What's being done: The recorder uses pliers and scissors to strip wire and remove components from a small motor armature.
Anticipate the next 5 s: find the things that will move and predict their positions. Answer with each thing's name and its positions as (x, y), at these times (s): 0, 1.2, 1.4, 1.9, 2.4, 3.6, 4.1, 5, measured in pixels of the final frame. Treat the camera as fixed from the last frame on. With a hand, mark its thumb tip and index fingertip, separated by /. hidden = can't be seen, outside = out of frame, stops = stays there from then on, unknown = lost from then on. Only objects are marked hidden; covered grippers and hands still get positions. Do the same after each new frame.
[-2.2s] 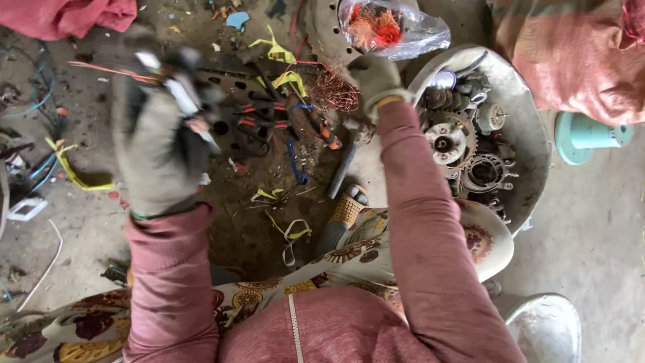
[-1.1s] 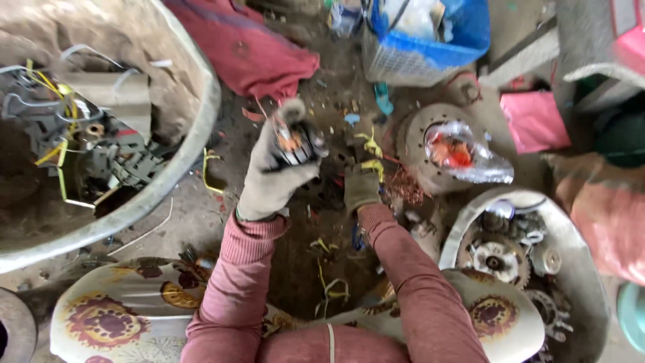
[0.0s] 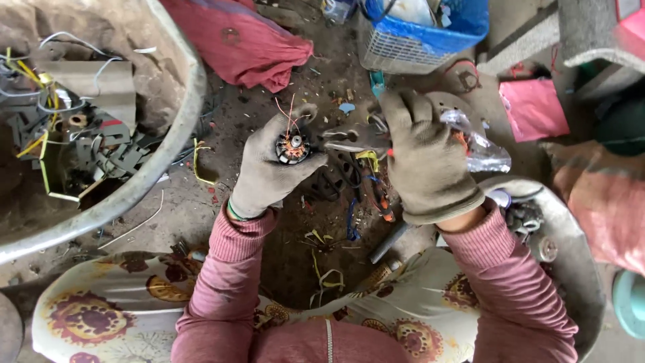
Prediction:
small motor armature: (292, 148) (278, 138) (280, 148) (298, 154) (295, 151) (320, 148) (320, 151) (326, 158)
pliers with red and black handles: (361, 139) (360, 153) (366, 143) (371, 137) (358, 143) (368, 134) (374, 117) (335, 148)
left hand: (323, 159)/(311, 109) (314, 151)/(298, 104) (315, 175)/(307, 133) (319, 164)/(313, 135) (301, 154)/(301, 126) (335, 149)/(321, 112) (337, 148)/(303, 102) (314, 142)/(335, 128)
right hand: (402, 135)/(388, 88) (386, 155)/(384, 139) (392, 156)/(379, 116) (392, 128)/(394, 107) (392, 145)/(393, 153) (338, 156)/(350, 136) (330, 164)/(337, 137) (338, 159)/(351, 135)

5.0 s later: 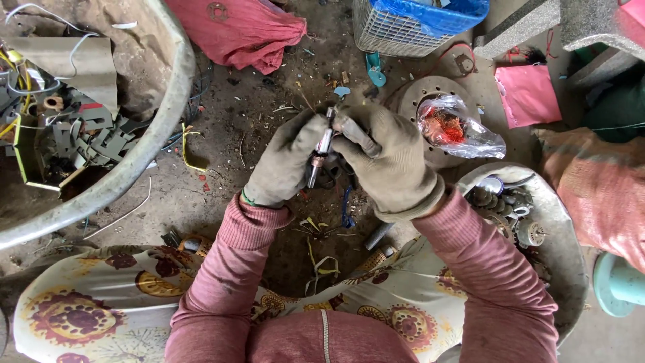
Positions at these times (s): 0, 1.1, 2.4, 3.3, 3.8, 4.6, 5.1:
small motor armature: (322, 144) (285, 126) (312, 145) (313, 154) (276, 145) (283, 142) (284, 162)
pliers with red and black handles: (355, 133) (414, 134) (376, 150) (345, 151) (375, 129) (331, 145) (396, 116)
left hand: (311, 127)/(331, 113) (261, 101)/(281, 102) (310, 171)/(299, 88) (309, 173)/(305, 136) (246, 130)/(290, 107) (267, 129)/(276, 103) (248, 126)/(310, 141)
right hand: (335, 146)/(350, 120) (402, 135)/(405, 124) (342, 157)/(354, 138) (331, 161)/(341, 129) (356, 151)/(374, 133) (360, 137)/(353, 102) (357, 146)/(365, 117)

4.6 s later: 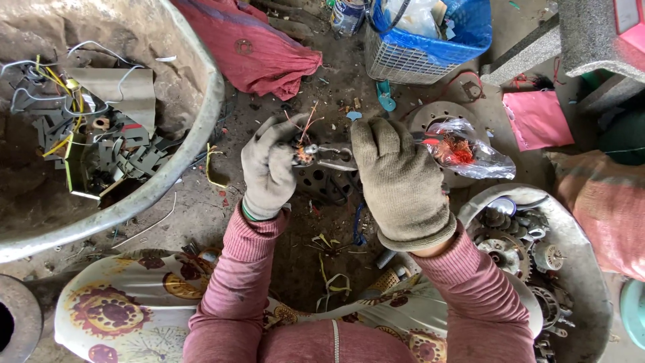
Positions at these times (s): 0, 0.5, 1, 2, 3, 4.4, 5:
small motor armature: (301, 154) (302, 172) (324, 194) (289, 130) (344, 173) (337, 175) (336, 170)
pliers with red and black handles: (345, 156) (403, 129) (381, 148) (470, 174) (456, 159) (471, 140) (415, 165)
left hand: (288, 142)/(296, 120) (272, 139)/(326, 154) (310, 172)/(318, 170) (261, 116)/(293, 129) (339, 203)/(344, 146) (334, 206)/(342, 148) (338, 210)/(339, 146)
right hand: (371, 150)/(364, 118) (368, 157)/(375, 131) (357, 180)/(360, 152) (456, 168)/(460, 167) (420, 179)/(438, 165) (430, 140)/(465, 115) (374, 182)/(389, 157)

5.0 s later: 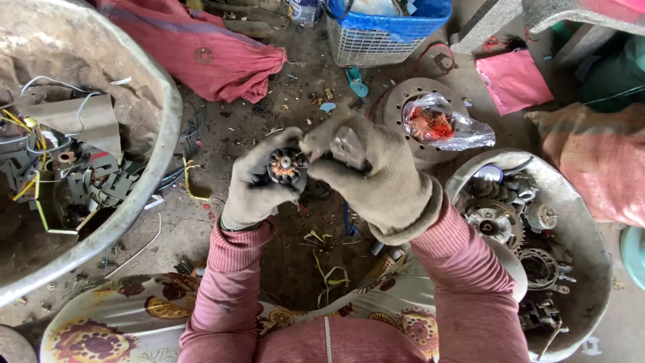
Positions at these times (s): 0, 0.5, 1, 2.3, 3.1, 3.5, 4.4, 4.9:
small motor armature: (285, 166) (283, 175) (278, 153) (257, 139) (286, 129) (324, 141) (307, 152) (306, 150)
pliers with red and black handles: (349, 149) (354, 147) (336, 150) (321, 146) (440, 125) (413, 167) (357, 161) (357, 154)
left hand: (294, 205)/(285, 142) (281, 199)/(281, 144) (299, 176)/(267, 123) (279, 141)/(233, 114) (286, 139)/(271, 104) (324, 147)/(313, 117) (324, 173)/(291, 129) (325, 165)/(297, 125)
right hand: (314, 172)/(320, 146) (322, 177)/(330, 146) (306, 177)/(314, 154) (289, 169)/(295, 151) (423, 121)/(425, 121) (403, 166)/(410, 163) (330, 167)/(343, 150) (331, 155)/(343, 144)

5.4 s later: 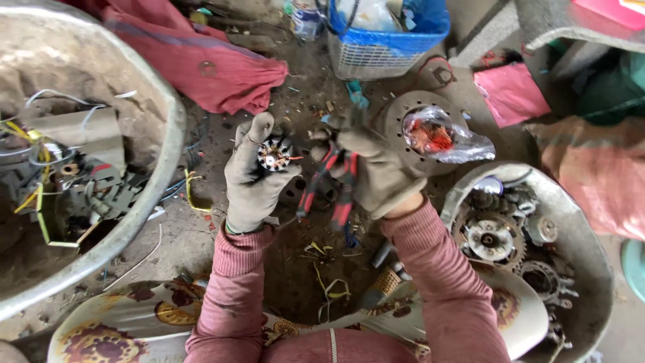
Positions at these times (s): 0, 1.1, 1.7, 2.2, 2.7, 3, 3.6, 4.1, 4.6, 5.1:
small motor armature: (274, 155) (233, 149) (234, 157) (207, 158) (215, 161) (255, 153) (257, 140) (263, 130) (214, 128) (229, 139)
pliers with red and black handles: (341, 156) (284, 175) (282, 174) (272, 197) (305, 175) (314, 160) (325, 159) (340, 163) (430, 151) (407, 188)
strand of copper wire: (295, 158) (256, 150) (250, 158) (236, 175) (275, 159) (288, 142) (302, 140) (342, 129) hidden hidden
left hand: (299, 170)/(263, 121) (245, 160)/(221, 117) (240, 166)/(232, 123) (155, 133)/(198, 120) (176, 134)/(219, 132) (224, 137)/(256, 122) (284, 141)/(244, 108) (255, 138)/(259, 112) (192, 133)/(213, 126) (206, 139)/(227, 137)
right hand: (345, 136)/(334, 122) (284, 209)/(278, 177) (288, 213)/(279, 199) (263, 225)/(274, 207) (299, 199)/(304, 185) (302, 186)/(307, 171) (306, 183)/(310, 176) (321, 175)/(322, 163) (418, 160)/(414, 155) (401, 192)/(405, 198)

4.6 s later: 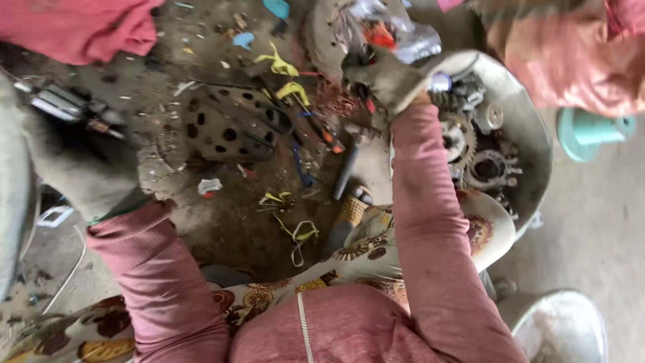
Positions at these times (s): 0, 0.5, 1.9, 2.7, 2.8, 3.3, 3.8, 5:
small motor armature: (61, 104) (97, 112) (114, 138) (102, 130) (92, 133) (126, 150) (126, 153) (107, 191)
pliers with red and black handles: (361, 63) (350, 110) (252, 22) (200, 96) (207, 83) (189, 130) (199, 135) (193, 192)
left hand: (26, 120)/(58, 101) (58, 122)/(93, 111) (168, 151)/(35, 121) (146, 136)/(9, 112) (144, 165)/(36, 102) (146, 175)/(100, 106) (159, 166)/(95, 109) (103, 216)/(118, 144)
right hand: (349, 77)/(344, 71) (344, 117)/(351, 121) (250, 110)/(234, 77) (242, 73)/(221, 50) (241, 79)/(218, 49) (239, 121)/(170, 68) (244, 120)/(187, 72) (200, 240)/(187, 229)

